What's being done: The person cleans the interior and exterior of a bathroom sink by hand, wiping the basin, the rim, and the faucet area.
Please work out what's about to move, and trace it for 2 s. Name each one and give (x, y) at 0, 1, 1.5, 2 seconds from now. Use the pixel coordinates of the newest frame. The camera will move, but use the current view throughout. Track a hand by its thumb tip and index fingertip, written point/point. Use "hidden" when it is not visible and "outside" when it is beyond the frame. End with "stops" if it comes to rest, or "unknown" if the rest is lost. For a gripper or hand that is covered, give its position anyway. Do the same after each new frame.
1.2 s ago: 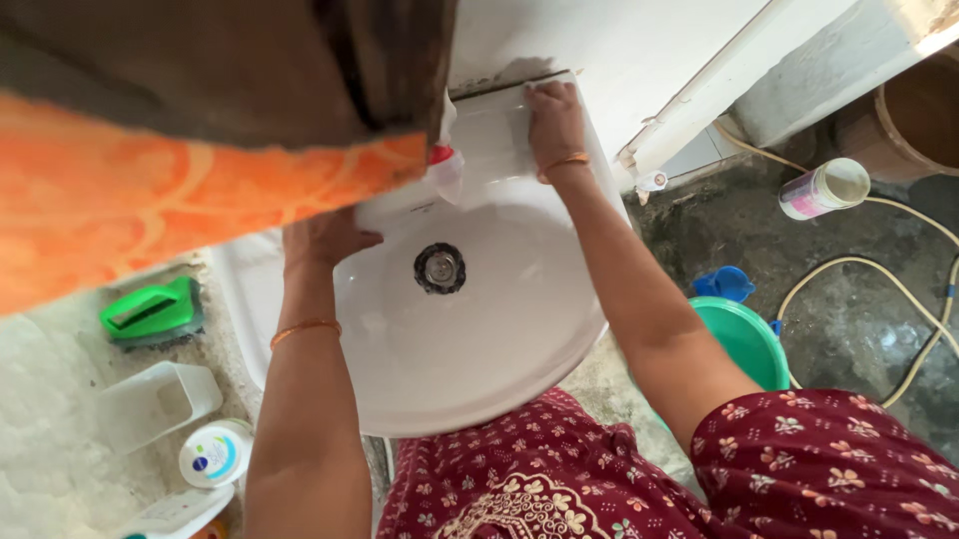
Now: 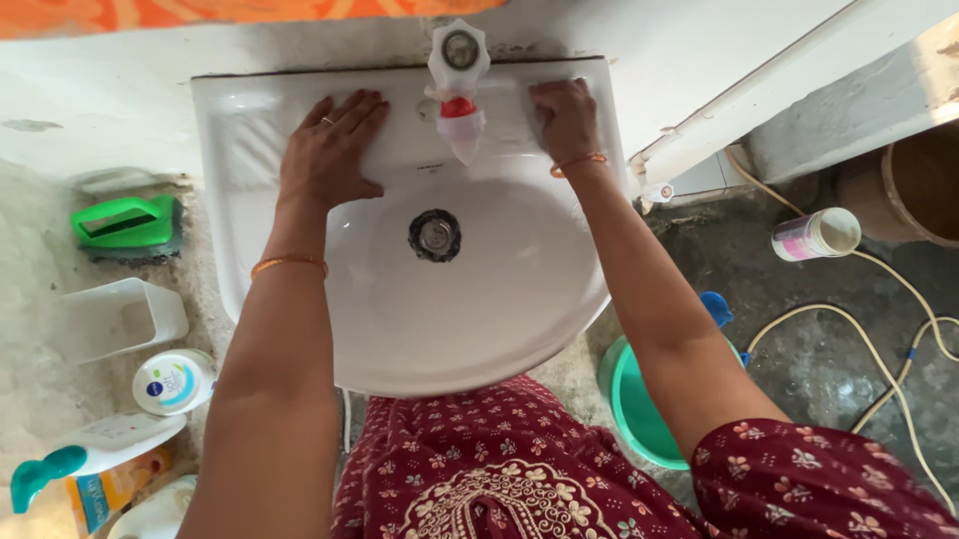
left hand: (376, 194)/(383, 104) (373, 193)/(371, 113) (376, 194)/(361, 121) (378, 196)/(371, 114)
right hand: (546, 105)/(533, 95) (402, 118)/(411, 102) (420, 140)/(426, 107) (508, 81)/(515, 70)

